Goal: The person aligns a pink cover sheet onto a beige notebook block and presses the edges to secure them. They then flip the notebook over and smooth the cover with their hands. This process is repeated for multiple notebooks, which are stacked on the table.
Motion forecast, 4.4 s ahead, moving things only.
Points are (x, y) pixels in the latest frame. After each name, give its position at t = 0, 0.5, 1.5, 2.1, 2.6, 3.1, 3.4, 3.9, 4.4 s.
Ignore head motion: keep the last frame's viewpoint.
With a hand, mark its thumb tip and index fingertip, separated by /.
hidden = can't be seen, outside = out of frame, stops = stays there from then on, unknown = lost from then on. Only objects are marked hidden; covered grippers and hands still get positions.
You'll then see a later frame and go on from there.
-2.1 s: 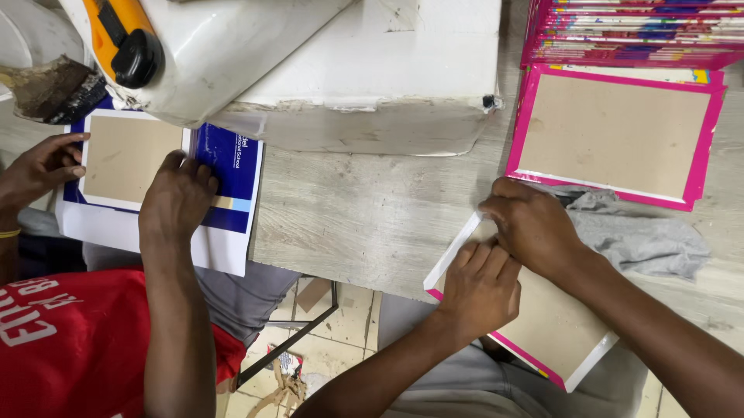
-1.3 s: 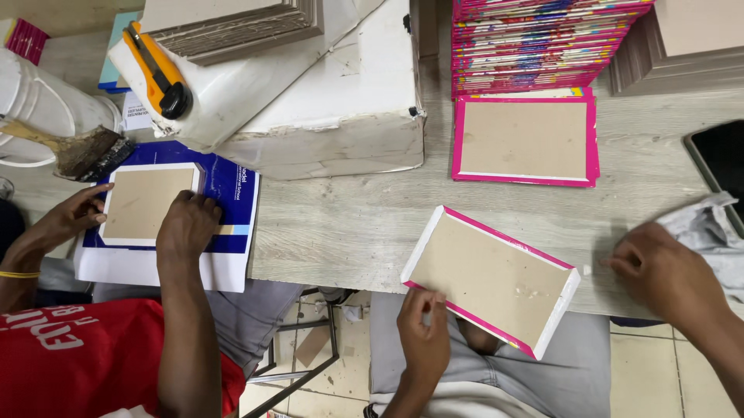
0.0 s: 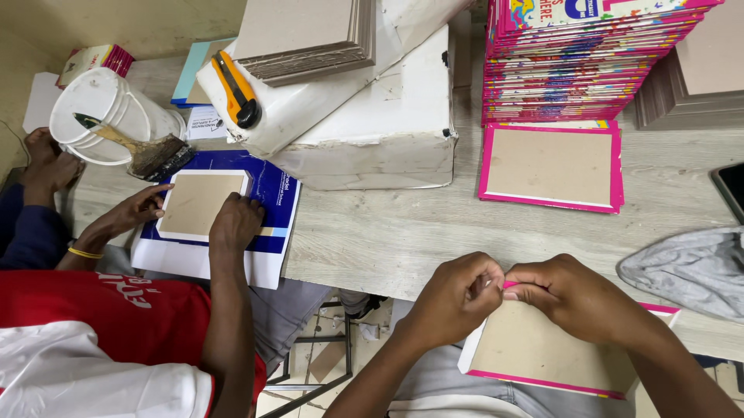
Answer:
pink-edged cover board: (551, 346) (563, 339) (520, 295) (508, 315) (488, 345) (495, 323) (490, 291) (491, 291) (506, 282)
left hand: (491, 291)/(495, 292) (517, 287)/(515, 271) (467, 279)/(483, 266) (508, 287)/(498, 286) (513, 282)/(505, 295) (501, 250)/(470, 269) (450, 229)/(453, 243) (450, 216)/(430, 245) (479, 222)/(480, 215)
right hand: (508, 291)/(505, 302) (524, 283)/(511, 281) (596, 234)/(589, 244) (522, 271)/(515, 280) (535, 288)/(536, 286) (534, 268)/(512, 251) (589, 239)/(559, 252) (569, 265)/(567, 283) (552, 222)/(552, 219)

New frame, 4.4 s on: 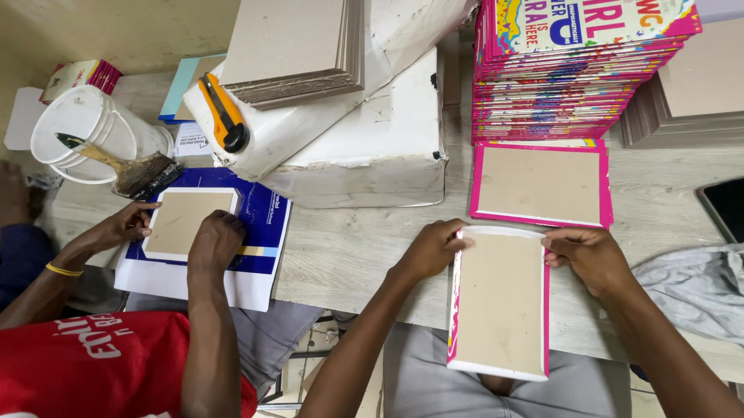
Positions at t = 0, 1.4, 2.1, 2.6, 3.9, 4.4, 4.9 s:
pink-edged cover board: (500, 302) (468, 309) (458, 305) (459, 304) (460, 305) (481, 317) (481, 286)
grey cloth rag: (697, 288) (690, 273) (562, 256) (631, 315) (667, 323) stops
left hand: (471, 242)/(472, 233) (473, 286)/(505, 271) (468, 295)/(483, 281) (467, 282)/(481, 277) (463, 261)/(448, 251) (478, 242)/(446, 269) (385, 231)/(355, 199)
right hand: (544, 241)/(543, 238) (625, 308)/(617, 280) (500, 257)/(489, 259) (549, 340)/(547, 329) (518, 285)/(498, 286) (543, 296)/(521, 290) (558, 318)/(538, 327)

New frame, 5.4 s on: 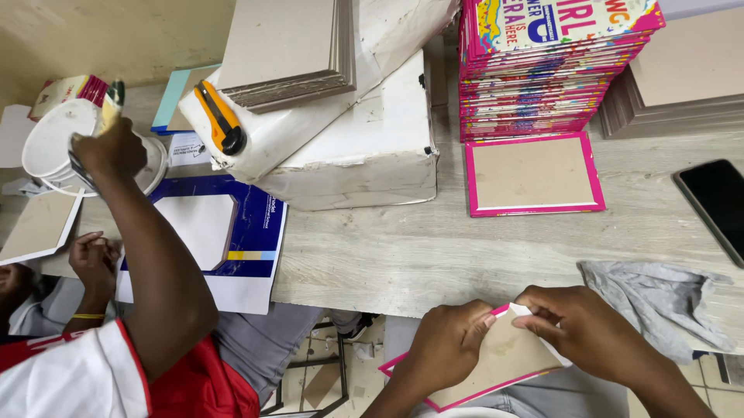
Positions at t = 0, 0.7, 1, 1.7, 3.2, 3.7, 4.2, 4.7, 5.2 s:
pink-edged cover board: (494, 358) (499, 366) (499, 381) (469, 336) (571, 385) (562, 388) (511, 346) (490, 355) (494, 309)
left hand: (490, 317)/(486, 328) (506, 320)/(497, 327) (504, 323)/(503, 334) (422, 279)/(417, 295) (530, 323)/(530, 326) (504, 311)/(534, 314) (448, 305)/(457, 297) (457, 294)/(459, 311) (485, 270)/(474, 229)
right hand: (517, 322)/(522, 327) (528, 318)/(530, 328) (518, 322)/(521, 328) (544, 322)/(528, 296) (541, 331)/(531, 344) (548, 324)/(566, 355) (573, 294)/(560, 298) (541, 306)/(526, 306) (512, 265)/(531, 240)

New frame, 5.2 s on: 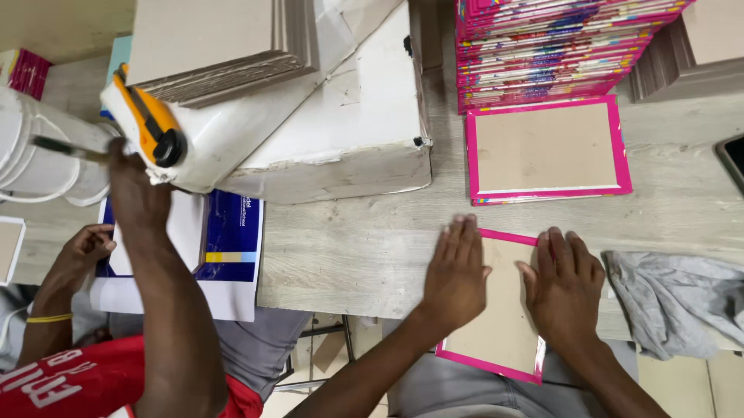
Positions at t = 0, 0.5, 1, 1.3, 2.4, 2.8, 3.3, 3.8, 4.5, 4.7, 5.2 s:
pink-edged cover board: (500, 307) (496, 323) (468, 315) (464, 314) (470, 314) (470, 315) (476, 293) (549, 164) (534, 224) (516, 244) hidden
small stack of pink covers: (546, 149) (546, 149) (546, 149) (546, 149) (546, 149) (546, 149) (546, 149) (546, 149) (540, 220) (519, 232) (522, 250)
grey cloth rag: (672, 297) (672, 297) (635, 281) (637, 270) outside outside stops
left hand: (489, 269)/(477, 223) (489, 275)/(518, 246) (480, 291)/(505, 269) (486, 286)/(497, 272) (404, 329)/(390, 305) (405, 333)/(418, 325) (396, 306)/(410, 321) (454, 201)/(451, 179) (458, 230)/(459, 211) (442, 256)/(423, 209) (447, 263)/(437, 222)
right hand: (520, 263)/(544, 234) (515, 291)/(545, 260) (543, 241)/(529, 235) (553, 302)/(546, 308) (661, 262)/(680, 283) (540, 275)/(556, 312) (565, 331)/(549, 332) (655, 146)/(646, 144) (604, 216)/(592, 214) (584, 245)/(581, 206) (588, 263)/(601, 221)

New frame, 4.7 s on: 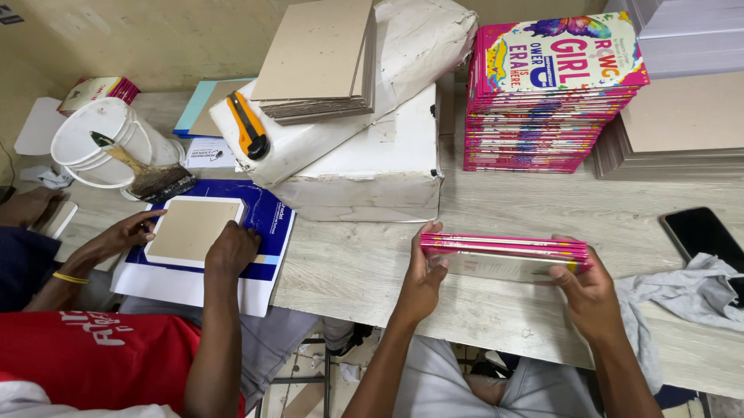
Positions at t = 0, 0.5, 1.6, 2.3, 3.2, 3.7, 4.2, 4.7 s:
small stack of pink covers: (505, 251) (506, 259) (509, 266) (517, 265) (512, 262) (512, 260) (517, 264) (515, 270)
left hand: (443, 263)/(432, 224) (448, 259)/(443, 232) (518, 273)/(488, 237) (486, 273)/(469, 251) (460, 266)/(454, 257) (462, 262)/(453, 255) (461, 270)/(463, 258) (464, 271)/(455, 264)
right hand: (553, 266)/(554, 239) (555, 277)/(565, 246) (559, 266)/(564, 262) (560, 265)/(566, 259) (539, 273)/(537, 257) (541, 273)/(539, 273) (546, 273)/(545, 264) (552, 286)/(558, 270)

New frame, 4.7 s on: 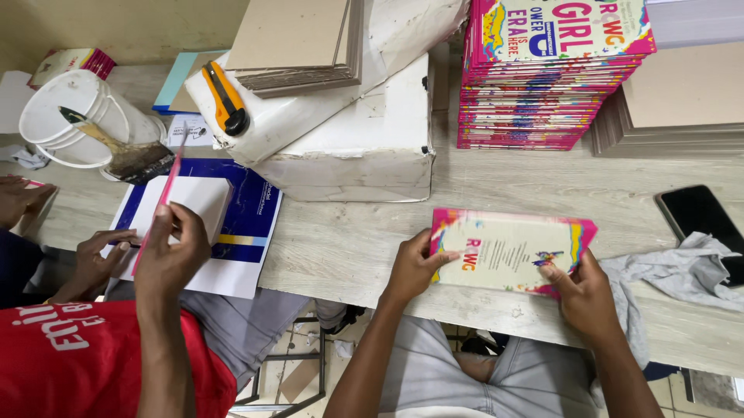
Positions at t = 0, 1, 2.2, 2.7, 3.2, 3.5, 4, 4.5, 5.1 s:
pink-edged cover board: (509, 253) (518, 184) (517, 180) stops
small stack of pink covers: (509, 253) (518, 186) (517, 182) stops
grey cloth rag: (674, 272) (674, 272) (674, 272) (674, 272) (666, 274) (691, 282) (663, 254) stops
beige board with white paper flaps: (165, 197) (165, 197) (165, 197) (165, 197) (353, 253) (344, 257) (403, 290) (520, 322) (511, 274)
left hand: (457, 254)/(448, 248) (462, 204)/(467, 198) (462, 204)/(456, 193) (403, 267)/(410, 259) (263, 266)/(253, 269) (175, 215)/(149, 207) (146, 211)/(154, 201) (426, 310)/(436, 281) (464, 236)/(462, 226)
right hand: (546, 268)/(553, 252) (569, 197)/(567, 206) (565, 193)/(580, 203) (615, 205)/(614, 217) (617, 339)/(657, 340) (721, 321)/(716, 322) (506, 293)/(506, 267) (543, 299)/(533, 295) (537, 259)/(548, 243)

